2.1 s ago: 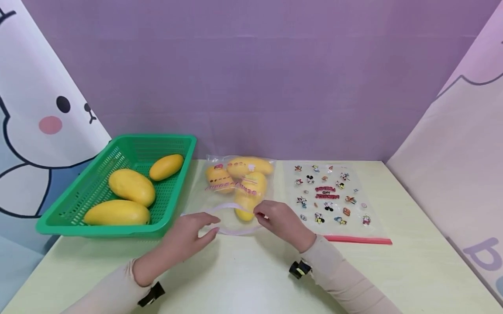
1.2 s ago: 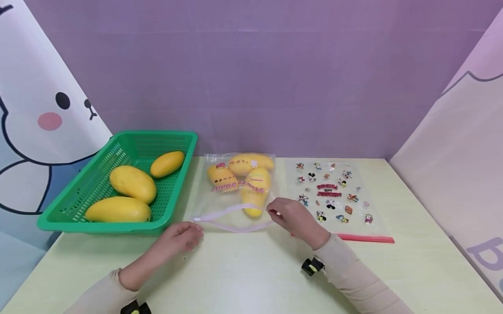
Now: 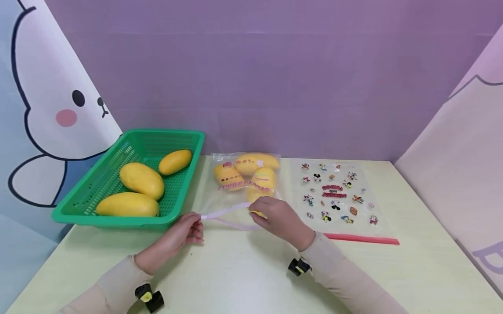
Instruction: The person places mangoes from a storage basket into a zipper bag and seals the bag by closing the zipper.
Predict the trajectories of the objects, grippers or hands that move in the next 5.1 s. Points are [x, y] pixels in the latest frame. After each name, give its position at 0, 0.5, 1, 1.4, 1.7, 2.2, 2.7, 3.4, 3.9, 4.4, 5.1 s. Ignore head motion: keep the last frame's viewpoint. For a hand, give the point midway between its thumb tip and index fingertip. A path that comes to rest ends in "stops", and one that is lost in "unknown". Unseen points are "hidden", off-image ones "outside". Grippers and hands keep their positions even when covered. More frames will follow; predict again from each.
left hand: [199, 221] [200, 221] [202, 224] [204, 224] [206, 225] [209, 224] [210, 225] [210, 222] stops
right hand: [249, 213] [218, 218] [210, 222] [211, 224] [212, 224] [217, 221] [218, 220] [223, 217] [227, 215] [233, 213] [241, 211]

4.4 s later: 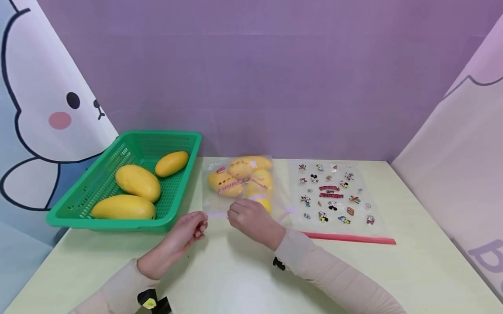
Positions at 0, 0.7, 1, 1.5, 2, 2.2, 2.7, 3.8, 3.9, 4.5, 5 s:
right hand: [229, 215] [237, 212] [238, 212] [241, 212] [243, 211] [244, 211] [246, 214] [245, 218] [246, 216] [254, 215] [263, 215]

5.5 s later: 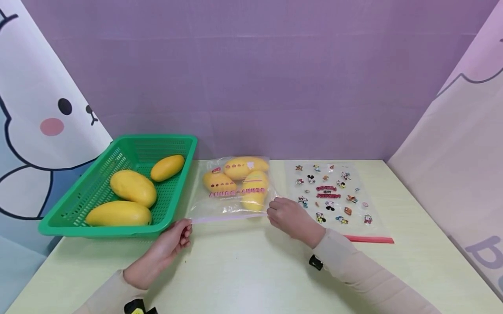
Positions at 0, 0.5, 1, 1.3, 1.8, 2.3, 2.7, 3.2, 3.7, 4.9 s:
clear zipper bag with pink print and lilac zipper, holding three mangoes: [237, 189] [236, 190] [238, 191] [239, 193] [238, 198] [238, 202] stops
left hand: [188, 225] [187, 227] [190, 228] [189, 230] [186, 238] [184, 247] [180, 250] [177, 253] [177, 259] [156, 206]
right hand: [269, 217] [280, 217] [287, 219] [288, 222] [287, 231] [284, 241] [282, 246] [285, 246] [301, 237] [344, 233]

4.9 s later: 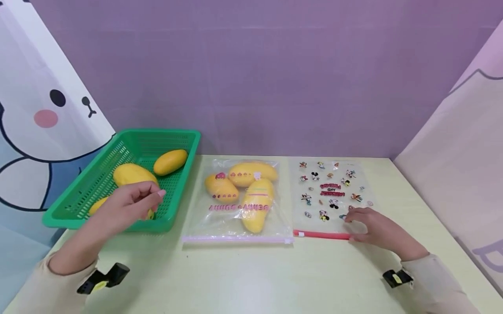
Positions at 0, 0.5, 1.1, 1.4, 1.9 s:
left hand: [158, 201] [155, 175] [150, 155] [148, 149] unknown

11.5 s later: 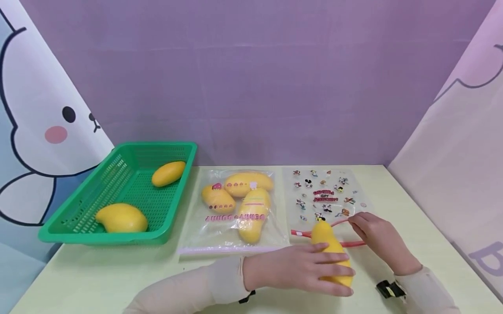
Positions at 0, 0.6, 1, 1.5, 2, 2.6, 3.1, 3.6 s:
large plump yellow mango: [332, 251] [342, 255] [341, 251] [339, 245] [335, 236] [333, 231] [330, 228] [328, 226]
left hand: [338, 287] [349, 289] [348, 279] [348, 272] [345, 263] [342, 259] [343, 255] [344, 253]

